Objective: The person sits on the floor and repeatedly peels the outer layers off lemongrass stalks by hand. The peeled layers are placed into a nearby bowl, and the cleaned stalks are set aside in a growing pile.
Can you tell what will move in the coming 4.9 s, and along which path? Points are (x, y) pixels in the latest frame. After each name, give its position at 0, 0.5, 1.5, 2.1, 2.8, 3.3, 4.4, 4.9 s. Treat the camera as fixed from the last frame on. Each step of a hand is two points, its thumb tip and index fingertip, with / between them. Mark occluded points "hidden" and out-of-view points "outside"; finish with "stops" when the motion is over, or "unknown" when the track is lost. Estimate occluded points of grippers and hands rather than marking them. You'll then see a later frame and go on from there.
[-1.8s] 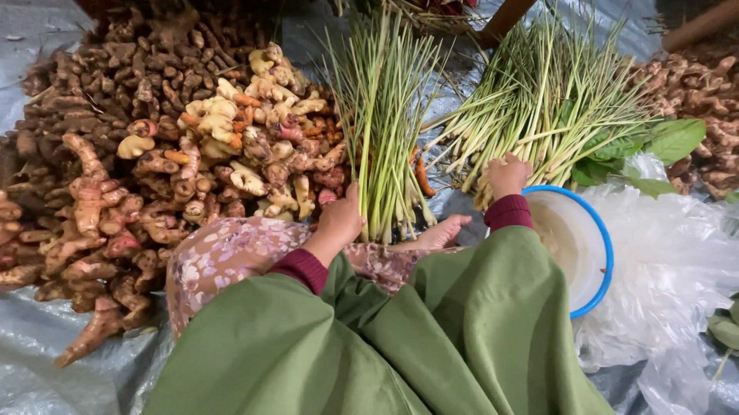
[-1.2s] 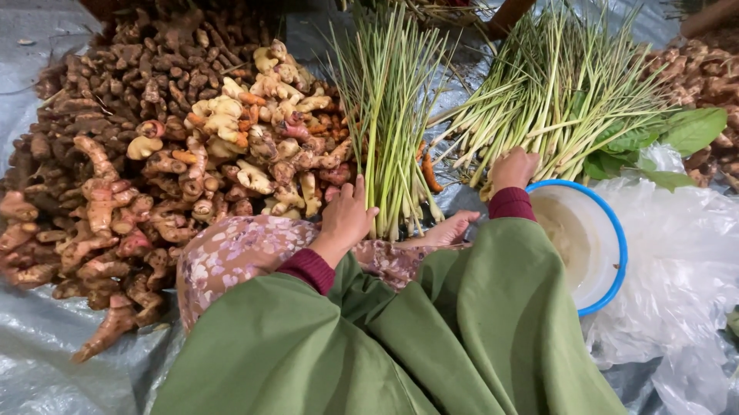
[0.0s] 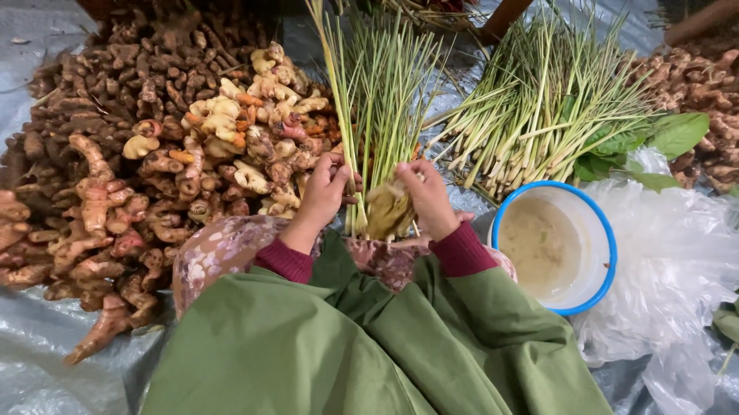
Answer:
stained yellowish wiping cloth: (389, 210) (368, 187) (409, 167) (417, 169) (383, 197) (435, 158) (435, 164) (402, 187)
thin lemongrass stalk: (338, 98) (377, 96) (441, 112) (447, 121) (428, 107) (461, 132) (457, 145) (422, 105)
left hand: (346, 166)/(347, 162) (355, 199)/(365, 165) (385, 199)/(376, 180) (382, 195)/(379, 172) (382, 192)/(374, 189) (390, 218)/(392, 212) (394, 222)/(407, 200) (381, 201)/(390, 177)
right hand: (399, 163)/(403, 169) (367, 188)/(358, 175) (414, 154)/(415, 148) (420, 150)/(424, 141) (372, 187)/(377, 178) (450, 139)/(457, 141) (438, 143)/(448, 145) (397, 165)/(430, 131)

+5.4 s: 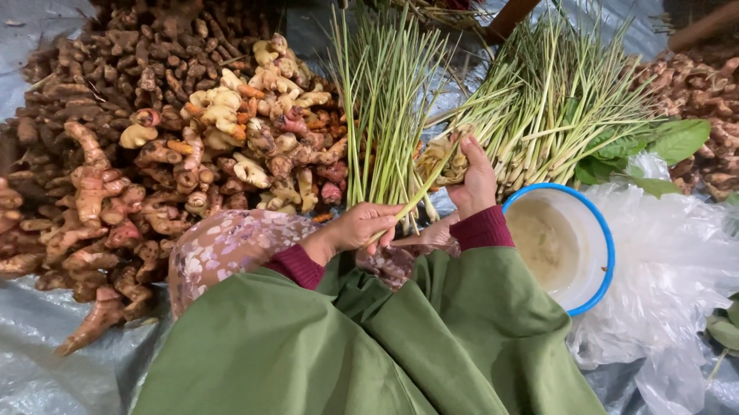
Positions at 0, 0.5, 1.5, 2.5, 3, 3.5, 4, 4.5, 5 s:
stained yellowish wiping cloth: (442, 160) (404, 194) (426, 171) (393, 192) (382, 183) (395, 189) (398, 185) (397, 186) (392, 189)
thin lemongrass stalk: (457, 143) (434, 111) (450, 124) (395, 93) (225, 130) (270, 257) (298, 282) (300, 280) (256, 230)
left hand: (393, 222)/(407, 206) (384, 205)/(391, 187) (388, 200)/(389, 193) (388, 193)/(381, 192) (371, 176)/(365, 176) (385, 185)/(379, 186) (387, 190)/(387, 192) (384, 192)/(386, 192) (374, 180)/(372, 180)
right hand: (463, 142)/(468, 137) (394, 168)/(399, 167) (442, 143)/(430, 151) (392, 168)/(392, 155) (387, 178)/(386, 171) (420, 158)/(416, 142) (415, 155)/(409, 143) stops

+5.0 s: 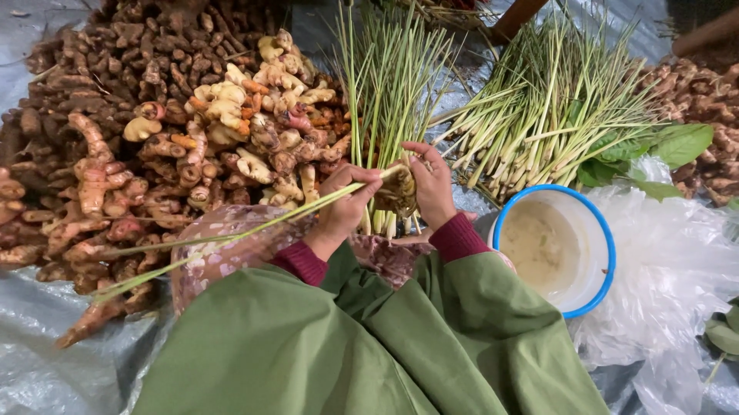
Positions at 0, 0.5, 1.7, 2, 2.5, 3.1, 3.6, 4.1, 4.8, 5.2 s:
stained yellowish wiping cloth: (396, 189) (405, 182) (466, 182) (476, 181) (453, 170) (373, 225) (386, 179) (456, 149) (412, 180) (383, 173)
thin lemongrass stalk: (260, 227) (247, 192) (376, 116) hidden hidden hidden hidden hidden hidden hidden
thick lemongrass stalk: hidden hidden hidden hidden (497, 119) (389, 88) (427, 90) (474, 135) (457, 109) (424, 94)
left hand: (379, 179)/(377, 180) (361, 164)/(353, 163) (379, 205)/(373, 163) (380, 191)/(371, 164) (372, 175)/(376, 169) (368, 166)/(364, 181) (360, 164)/(377, 170) (383, 183)/(403, 175) (365, 168)/(384, 161) (381, 178)/(383, 185)
right hand: (415, 156)/(409, 141) (427, 147)/(411, 150) (472, 163)/(475, 154) (480, 158)/(500, 145) (468, 144)/(465, 144) (365, 204)/(377, 178) (364, 205)/(363, 164) (464, 136)/(474, 120) (420, 166)/(434, 144) (387, 179)/(382, 151)

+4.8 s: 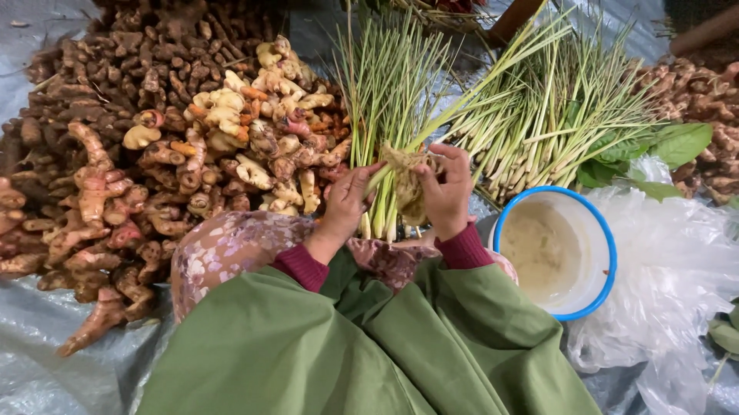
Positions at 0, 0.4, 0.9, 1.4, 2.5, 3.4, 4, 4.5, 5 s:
stained yellowish wiping cloth: (410, 180) (381, 173) (425, 156) (426, 158) (396, 173) (471, 154) (429, 155) (480, 150) (383, 179)
thick lemongrass stalk: (454, 108) (420, 94) (467, 110) (462, 106) (417, 103) (490, 136) (472, 111) (490, 143) (433, 95)
left hand: (363, 168)/(381, 161) (378, 178)/(381, 185) (395, 205)/(392, 194) (382, 188)/(383, 178) (385, 190)/(387, 185) (403, 219)/(411, 223) (388, 196)/(399, 209) (402, 206)/(398, 231) (373, 182)/(386, 179)
right hand: (418, 166)/(432, 144) (385, 179)/(379, 152) (447, 159)/(442, 147) (438, 150)/(442, 149) (400, 174)/(427, 139) (493, 133)/(484, 136) (420, 164)/(460, 137) (484, 136)/(496, 129) (380, 187)/(381, 170)

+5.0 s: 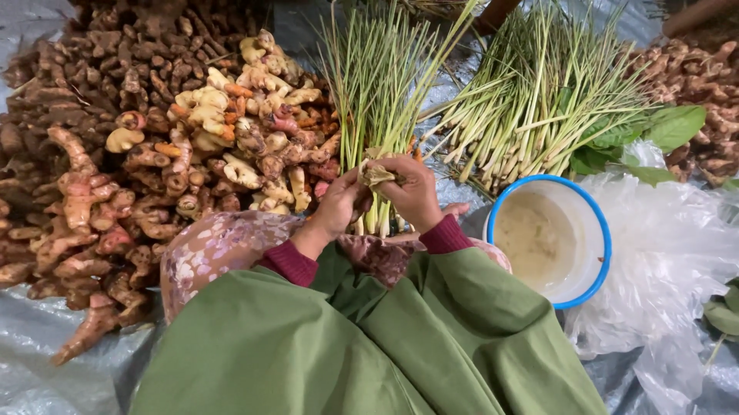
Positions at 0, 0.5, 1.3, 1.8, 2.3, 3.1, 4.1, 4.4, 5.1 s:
stained yellowish wiping cloth: (376, 173) (471, 142) (422, 148) (380, 173) (407, 161) (372, 177) (377, 175) (381, 172) (394, 162)
thick lemongrass stalk: (424, 86) (477, 137) (445, 112) (416, 93) (448, 101) (410, 86) (433, 92) (438, 89) (419, 92)
left hand: (366, 177)/(379, 173) (401, 207)/(403, 210) (378, 210)/(378, 220) (359, 189)/(365, 212) (373, 196)/(367, 182) (364, 191)/(352, 185) (380, 202)/(361, 174) (379, 197)/(375, 195) (372, 194)/(375, 193)
right hand: (373, 181)/(374, 164) (478, 128)/(481, 125) (419, 147)/(422, 137) (376, 170)/(376, 157) (406, 151)/(409, 148) (362, 179)/(369, 165) (379, 170)/(382, 164) (383, 171)/(382, 166) (388, 166)/(392, 154)

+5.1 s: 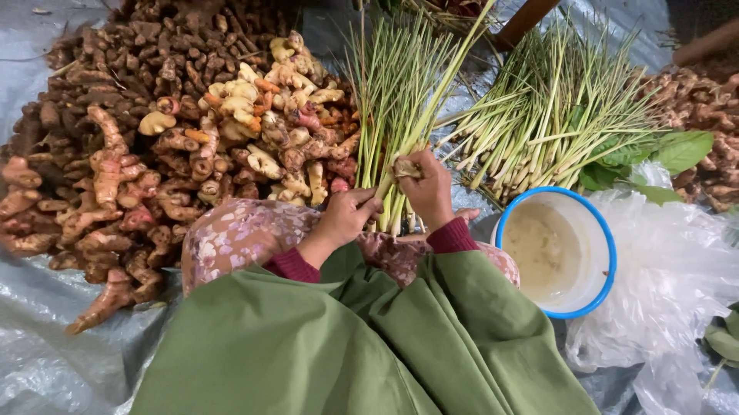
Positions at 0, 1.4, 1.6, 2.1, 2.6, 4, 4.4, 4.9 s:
stained yellowish wiping cloth: (405, 168) (367, 217) (368, 211) (367, 200) (373, 201) (429, 181) (460, 166) (470, 190)
thick lemongrass stalk: (434, 101) (314, 108) (309, 108) (288, 99) (271, 107) (447, 135) (459, 157) (396, 107)
left hand: (383, 198)/(386, 197) (344, 150)/(350, 158) (342, 152)/(349, 154) (335, 153)/(342, 153) (321, 145)/(329, 142) (397, 216)/(392, 213) (400, 229)/(397, 224) (378, 193)/(368, 188)
right hand: (399, 172)/(404, 161) (362, 218)/(357, 206) (363, 202)/(363, 193) (363, 209)/(355, 176) (373, 205)/(362, 177) (426, 152)/(434, 152) (473, 138)/(486, 139) (471, 166)/(477, 163)

